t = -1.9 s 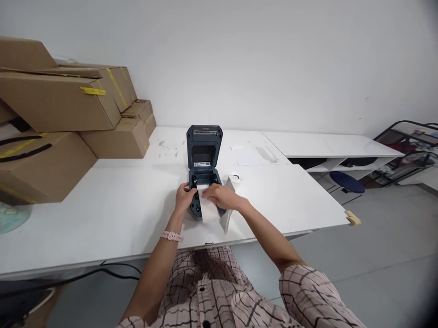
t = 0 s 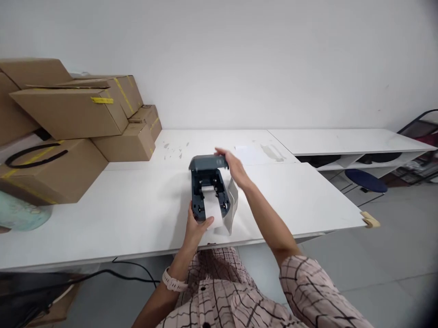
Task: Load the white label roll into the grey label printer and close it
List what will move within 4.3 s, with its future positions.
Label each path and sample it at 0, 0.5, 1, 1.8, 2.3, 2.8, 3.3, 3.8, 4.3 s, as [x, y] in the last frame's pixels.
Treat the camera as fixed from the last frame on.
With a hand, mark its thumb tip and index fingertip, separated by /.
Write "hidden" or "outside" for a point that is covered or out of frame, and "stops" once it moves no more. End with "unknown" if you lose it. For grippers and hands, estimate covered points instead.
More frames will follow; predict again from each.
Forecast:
grey label printer: [209, 186] [209, 188] [210, 187] [210, 186] [209, 187] [208, 178] [206, 175] stops
small white label roll: [208, 191] hidden hidden hidden hidden [208, 191] [206, 187] [242, 191] [253, 197]
left hand: [213, 216]/[193, 201] [201, 198]/[193, 194] [219, 223]/[215, 233] [215, 220]/[209, 232] [206, 217]/[205, 232] [196, 187]/[190, 182] [196, 191]/[195, 180] stops
right hand: [226, 153]/[214, 150] [218, 207]/[212, 191] [216, 210]/[212, 193] [215, 208]/[212, 193] [218, 203]/[215, 192] [230, 155]/[230, 146] [208, 186]/[203, 185] [244, 196]/[233, 186] [256, 196]/[252, 180]

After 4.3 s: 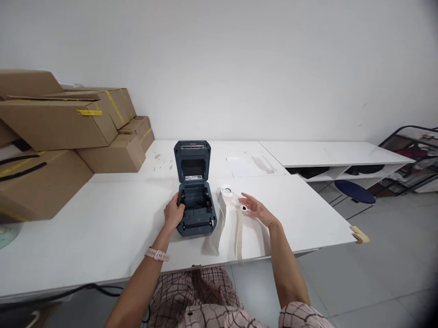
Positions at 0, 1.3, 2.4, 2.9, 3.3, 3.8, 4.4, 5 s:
grey label printer: [194, 188] [195, 187] [195, 188] [194, 187] [192, 190] [195, 203] stops
large white label roll: [227, 195] [193, 200] [194, 199] [194, 199] [194, 199] hidden hidden hidden
left hand: [181, 205]/[180, 192] [181, 205]/[177, 192] [184, 203]/[179, 192] [191, 224]/[180, 212] [190, 228]/[179, 216] [180, 216]/[165, 209] [184, 223]/[172, 216] [193, 249]/[188, 266]
right hand: [244, 212]/[240, 194] [191, 209]/[184, 195] [178, 251]/[181, 218] [201, 202]/[198, 193] [208, 138]/[199, 142] [203, 210]/[215, 196] [206, 214]/[217, 201] [204, 214]/[207, 199]

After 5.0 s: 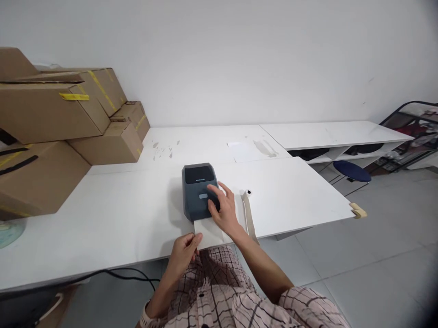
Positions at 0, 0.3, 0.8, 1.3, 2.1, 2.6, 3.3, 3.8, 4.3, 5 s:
grey label printer: [201, 190] [200, 188] [201, 190] [199, 183] [197, 174] stops
small white label roll: [247, 195] [247, 195] [247, 195] [247, 195] [247, 195] [247, 195] [247, 195] [218, 181] [197, 194] [198, 193]
large white label roll: hidden hidden hidden [197, 187] [196, 186] [217, 173] [231, 178] stops
left hand: [203, 233]/[198, 249] [188, 219]/[178, 205] [190, 214]/[181, 201] [175, 174]/[169, 161] [186, 192]/[184, 186] [185, 192]/[184, 186] [186, 192]/[185, 186] [186, 192]/[185, 186] [187, 192]/[184, 185] [192, 191]/[186, 185]
right hand: [211, 200]/[213, 185] [196, 211]/[194, 201] [220, 207]/[224, 191] [211, 156]/[216, 136] [195, 186]/[183, 168] [220, 185]/[207, 161] [250, 193]/[244, 179] [220, 192]/[209, 179] [202, 199]/[193, 198] [205, 220]/[197, 215]

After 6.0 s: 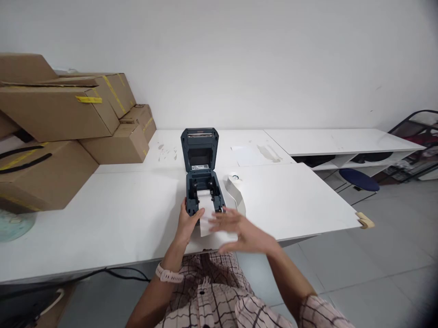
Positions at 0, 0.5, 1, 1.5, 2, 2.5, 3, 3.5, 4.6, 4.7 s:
grey label printer: [201, 176] [202, 178] [204, 192] [205, 191] [205, 193] [204, 190] [205, 188] [202, 177] stops
small white label roll: [204, 195] [204, 195] hidden hidden hidden hidden hidden [204, 193] [271, 202] [261, 203]
left hand: [203, 206]/[189, 195] [207, 222]/[188, 204] [187, 209]/[185, 204] [196, 206]/[192, 202] [213, 226]/[208, 237] [188, 217]/[182, 207] [188, 200]/[182, 188] [194, 190]/[184, 181] [189, 192]/[186, 181] [189, 192]/[186, 181]
right hand: [216, 249]/[205, 229] [216, 113]/[202, 122] [216, 200]/[210, 192] [215, 201]/[224, 185] [215, 201]/[222, 186] [201, 210]/[200, 200] [226, 201]/[228, 185] [208, 161]/[206, 151] [270, 206]/[265, 200] [262, 207]/[258, 201]

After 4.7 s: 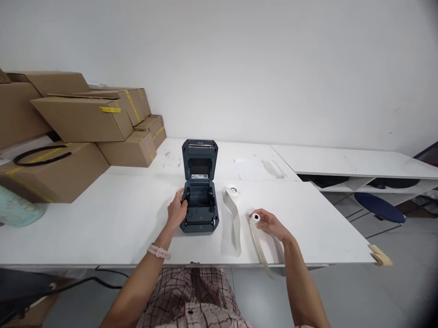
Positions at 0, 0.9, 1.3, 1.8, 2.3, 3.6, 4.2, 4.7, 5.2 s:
grey label printer: [200, 186] [199, 187] [199, 185] [199, 184] [199, 186] [198, 202] stops
large white label roll: [232, 194] [232, 191] [198, 197] [197, 195] [197, 196] hidden hidden hidden hidden
left hand: [185, 200]/[183, 189] [183, 201]/[183, 189] [183, 201]/[182, 188] [183, 200]/[181, 188] [186, 199]/[182, 194] [187, 210]/[177, 205] [187, 224]/[174, 216] [199, 243]/[194, 253] [181, 224]/[176, 210]
right hand: [256, 224]/[253, 217] [228, 196]/[229, 191] [201, 206]/[196, 193] [191, 220]/[189, 207] [188, 232]/[188, 215] [208, 209]/[220, 195] [209, 211]/[219, 199] [209, 211]/[218, 197] [188, 224]/[190, 210]

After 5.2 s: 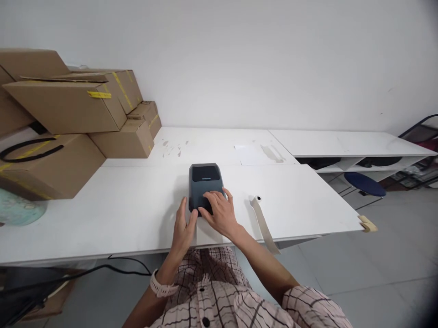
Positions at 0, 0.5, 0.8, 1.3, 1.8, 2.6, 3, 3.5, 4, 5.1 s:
grey label printer: [206, 190] [207, 190] [209, 184] [205, 173] stops
small white label roll: [257, 200] [257, 200] [257, 200] [257, 200] [257, 200] [257, 200] [257, 201] [204, 186] [205, 191] [206, 190]
large white label roll: hidden hidden hidden [206, 183] [204, 184] [239, 179] stops
left hand: [194, 211]/[185, 198] [195, 210]/[188, 197] [186, 191]/[185, 178] [194, 190]/[190, 185] [192, 189]/[191, 185] [193, 190]/[192, 186] [192, 190]/[192, 186] [193, 189]/[192, 186] [197, 188]/[192, 184] [200, 187]/[192, 182]
right hand: [201, 210]/[201, 197] [225, 205]/[227, 192] [231, 186]/[230, 172] [207, 129]/[217, 118] [205, 194]/[191, 172] [246, 187]/[242, 168] [257, 208]/[252, 204] [205, 188]/[198, 182] [215, 210]/[201, 203] [210, 220]/[204, 210]

